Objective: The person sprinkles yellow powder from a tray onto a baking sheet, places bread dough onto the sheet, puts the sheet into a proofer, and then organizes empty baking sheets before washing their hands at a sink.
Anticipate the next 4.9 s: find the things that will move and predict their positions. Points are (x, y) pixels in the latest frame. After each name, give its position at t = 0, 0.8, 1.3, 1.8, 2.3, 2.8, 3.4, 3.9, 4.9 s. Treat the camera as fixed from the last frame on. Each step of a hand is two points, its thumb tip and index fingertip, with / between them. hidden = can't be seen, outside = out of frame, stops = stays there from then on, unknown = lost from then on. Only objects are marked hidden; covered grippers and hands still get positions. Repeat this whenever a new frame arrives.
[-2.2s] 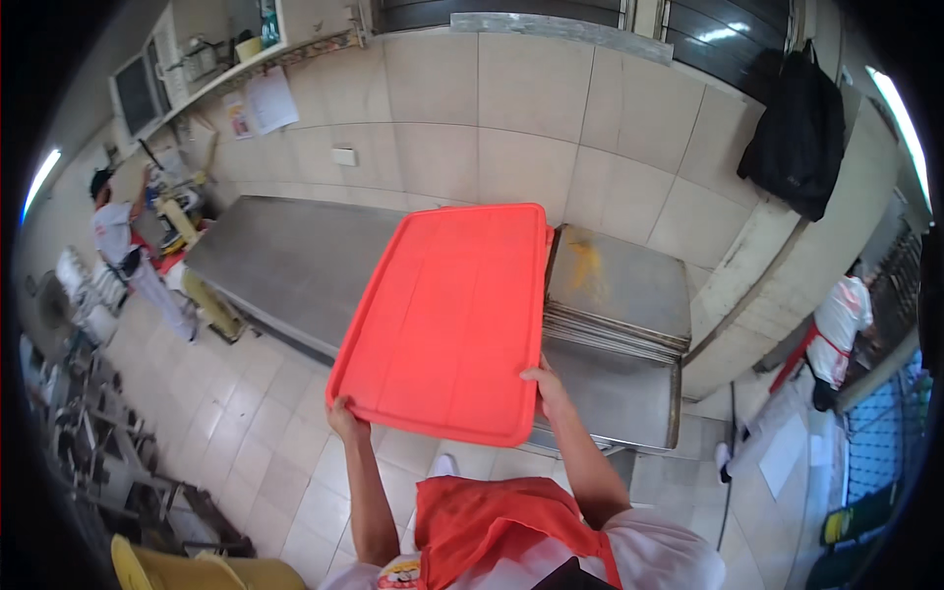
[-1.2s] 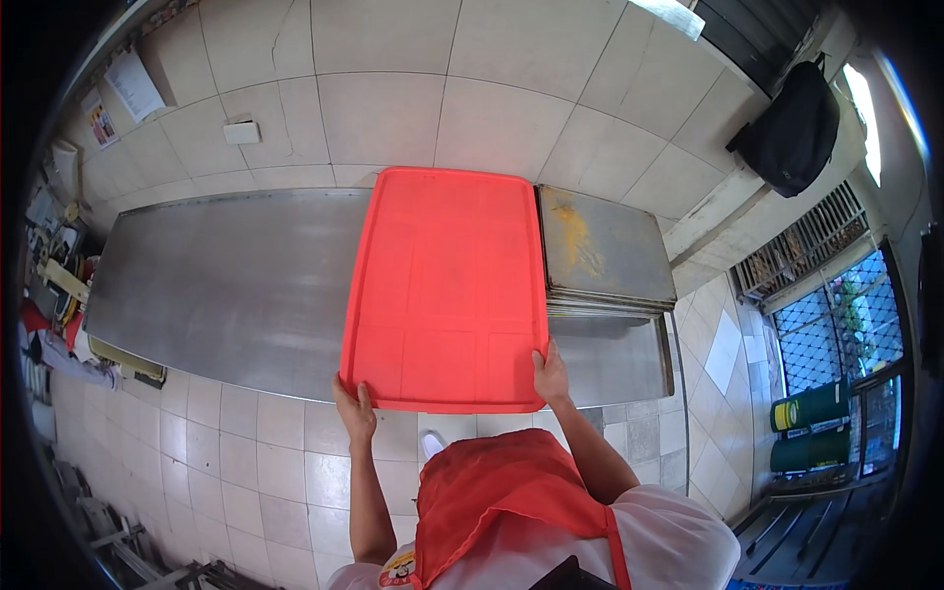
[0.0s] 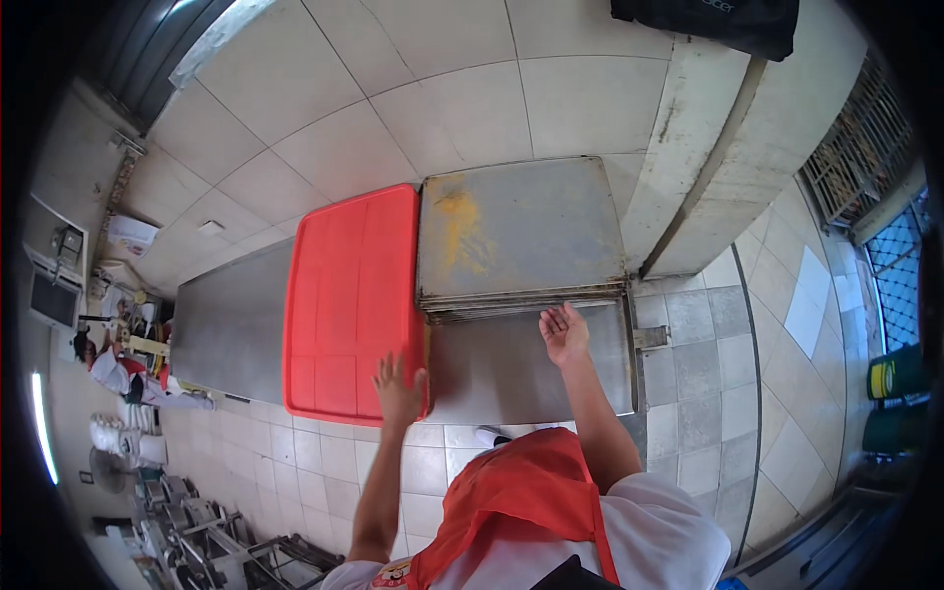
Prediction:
left hand: (425, 377)/(402, 359) (439, 479)/(414, 470) (509, 584)/(519, 583) (639, 576)/(650, 571) (663, 580)/(664, 572) outside outside outside (424, 322)/(429, 324)
right hand: (566, 305)/(558, 309) (465, 387)/(463, 397) (423, 533)/(427, 531) outside outside outside outside (621, 547)/(622, 543) (657, 325)/(654, 321)

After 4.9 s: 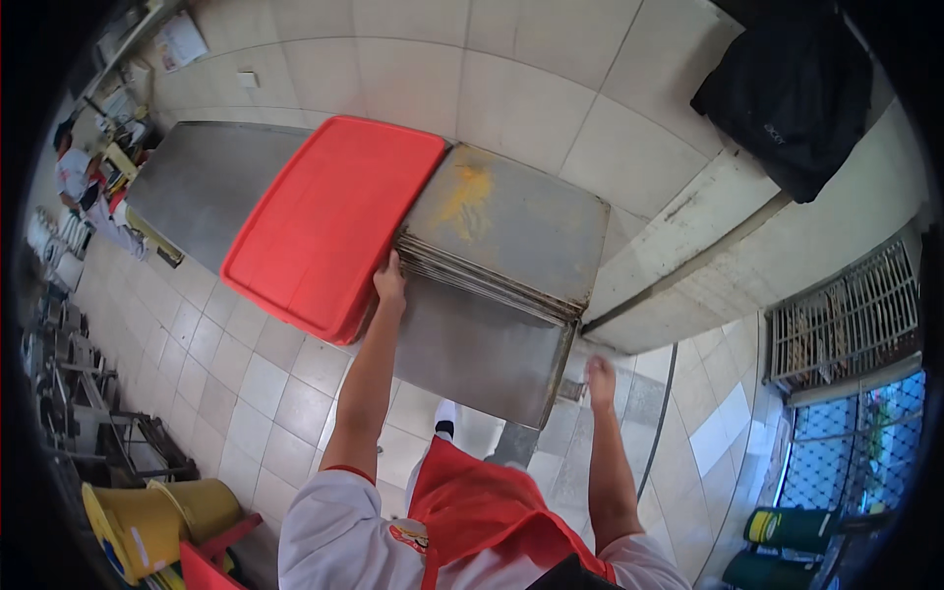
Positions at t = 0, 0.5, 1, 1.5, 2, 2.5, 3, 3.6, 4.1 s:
baking sheet with yellow streak: (509, 224) (508, 220) (511, 283) (459, 379) (458, 359) (462, 357) (460, 361) (472, 329) (488, 305)
small stack of baking sheets: hidden (501, 236) (510, 292) (459, 387) (456, 365) stops
left hand: (394, 256)/(396, 261) (423, 239)/(420, 246) (442, 355)/(441, 353) (368, 424)/(368, 416) (376, 398)/(378, 394) (375, 403)/(368, 398) (352, 376)/(340, 375) (338, 264)/(348, 264) (362, 248)/(366, 247)
right hand: (591, 364)/(589, 360) (574, 293)/(576, 289) (595, 312)/(597, 315) (539, 441)/(539, 439) (556, 451)/(535, 443) (534, 436)/(537, 430) (542, 419)/(540, 427) (640, 362)/(596, 363) (610, 351)/(602, 347)

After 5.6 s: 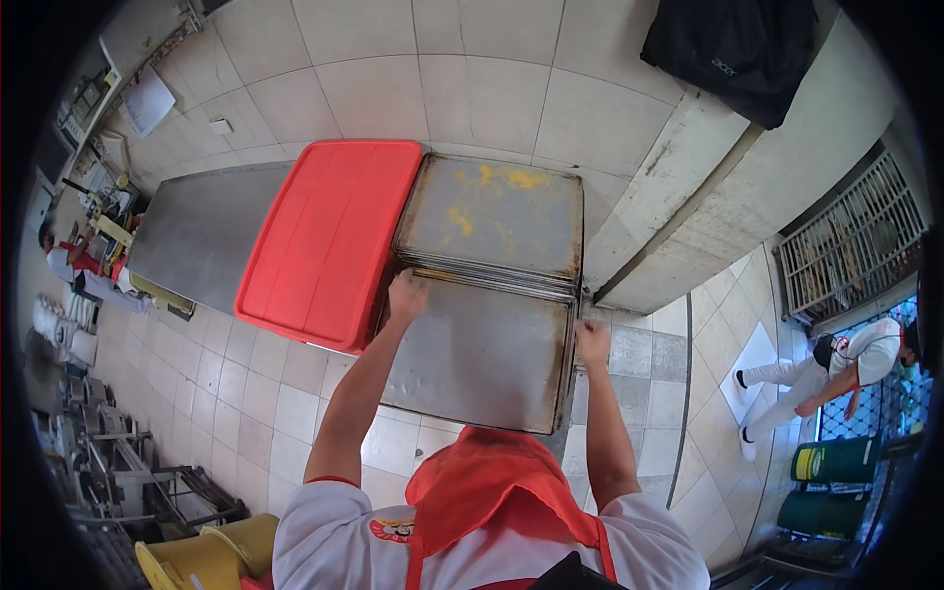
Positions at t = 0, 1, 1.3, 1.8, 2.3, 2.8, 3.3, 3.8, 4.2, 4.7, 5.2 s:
baking sheet with yellow streak: (479, 354) (469, 354) (469, 354) (469, 354) (469, 354) (469, 354) (477, 335) (460, 337) (474, 333) (470, 326) (485, 332)
small stack of baking sheets: (479, 360) (479, 360) (479, 360) (479, 360) (479, 360) (479, 360) (479, 341) (460, 344) (476, 340) (471, 332) (484, 335)
left hand: (428, 283)/(410, 274) (424, 198)/(425, 192) (427, 160)/(427, 162) (445, 234)/(425, 224) (427, 285)/(404, 257) (358, 342)/(338, 333) (384, 367)/(410, 365) (366, 373)/(396, 369) (316, 411)/(338, 414) (396, 377)/(411, 373) (390, 406)/(397, 396)
right hand: (577, 323)/(577, 328) (595, 254)/(601, 243) (605, 225)/(602, 225) (582, 176)/(582, 185) (551, 193)/(577, 187) (608, 333)/(620, 339) (559, 397)/(541, 393) (533, 402)/(520, 406) (490, 391)/(473, 394) (486, 386)/(476, 389) (445, 405)/(448, 421)

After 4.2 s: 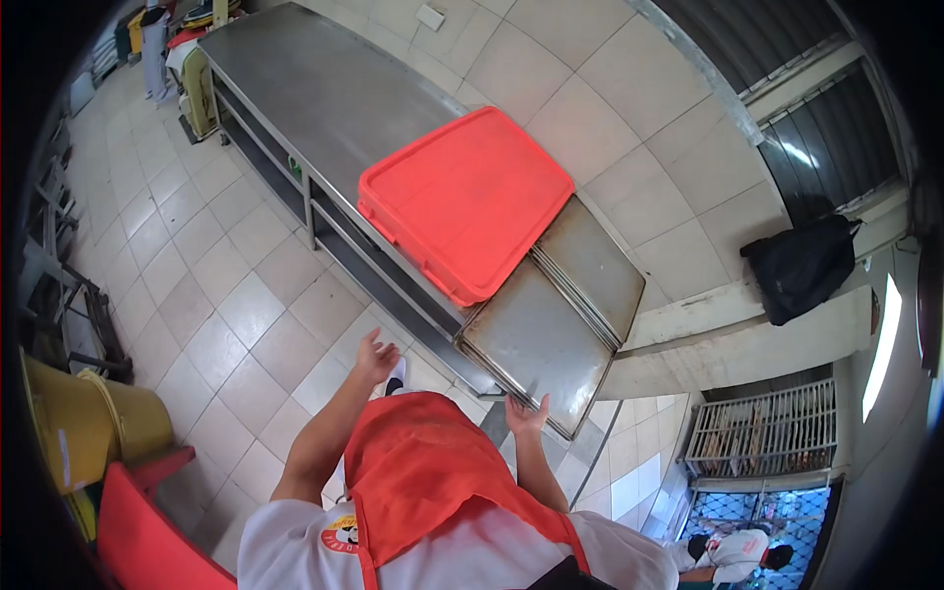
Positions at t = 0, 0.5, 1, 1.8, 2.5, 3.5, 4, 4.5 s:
left hand: (379, 330)/(384, 344) (493, 343)/(499, 347) (464, 364)/(453, 358) (272, 429)/(275, 436) (209, 331)/(203, 348) (299, 215)/(299, 216) (355, 344)/(355, 340) (485, 483)/(482, 475)
right hand: (549, 392)/(521, 389) (534, 388)/(525, 386) (510, 386)/(494, 401) (325, 293)/(325, 284) (260, 206)/(262, 206) (302, 348)/(311, 357) (269, 496)/(264, 493) (355, 535)/(354, 531)

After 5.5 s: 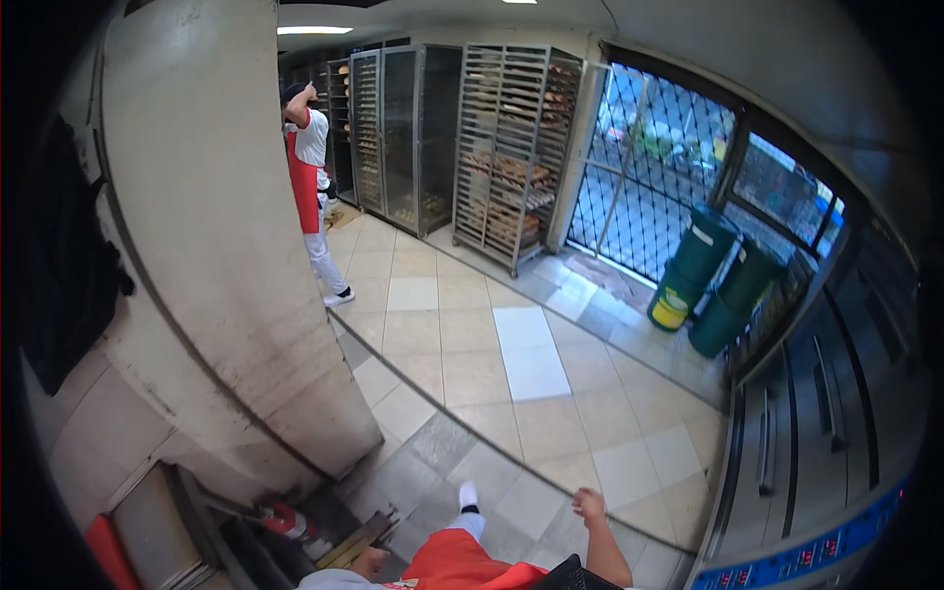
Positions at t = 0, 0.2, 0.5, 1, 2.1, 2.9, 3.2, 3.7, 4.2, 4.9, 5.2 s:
left hand: (389, 552)/(391, 552) (412, 479)/(413, 483) (417, 349)/(412, 350) (388, 329)/(387, 336) (373, 198)/(370, 202) (315, 191)/(313, 195) (304, 187)/(303, 190) (279, 193)/(282, 193) (265, 179)/(263, 182) (261, 157)/(260, 160) (253, 162)/(250, 165)
right hand: (579, 498)/(578, 495) (563, 486)/(561, 485) (552, 447)/(551, 447) (498, 302)/(498, 302) (419, 214)/(419, 216) (366, 183)/(366, 185) (355, 180)/(356, 182) (298, 150)/(298, 151) (273, 136)/(276, 136) (266, 137)/(268, 138) (266, 149)/(268, 151)

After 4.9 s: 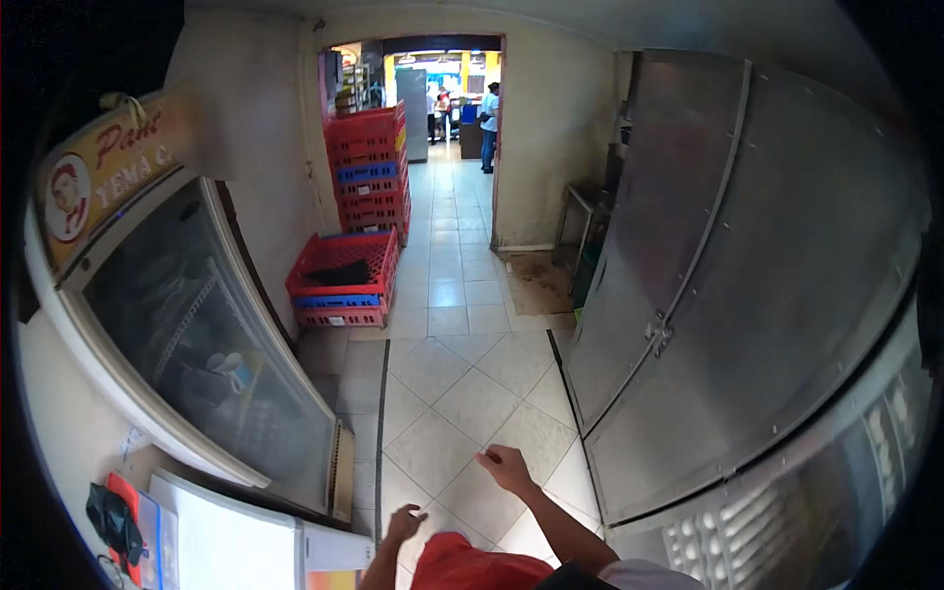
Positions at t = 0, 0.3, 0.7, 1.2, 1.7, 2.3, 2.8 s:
left hand: (427, 518)/(417, 511) (397, 439)/(385, 436) (452, 289)/(446, 289) (427, 278)/(427, 282) (441, 250)/(442, 253) (519, 200)/(522, 201) (587, 187)/(588, 192)
right hand: (479, 462)/(491, 468) (480, 391)/(487, 397) (530, 375)/(530, 378) (531, 290)/(530, 293) (494, 232)/(496, 236) (578, 200)/(581, 200) (601, 196)/(600, 198)

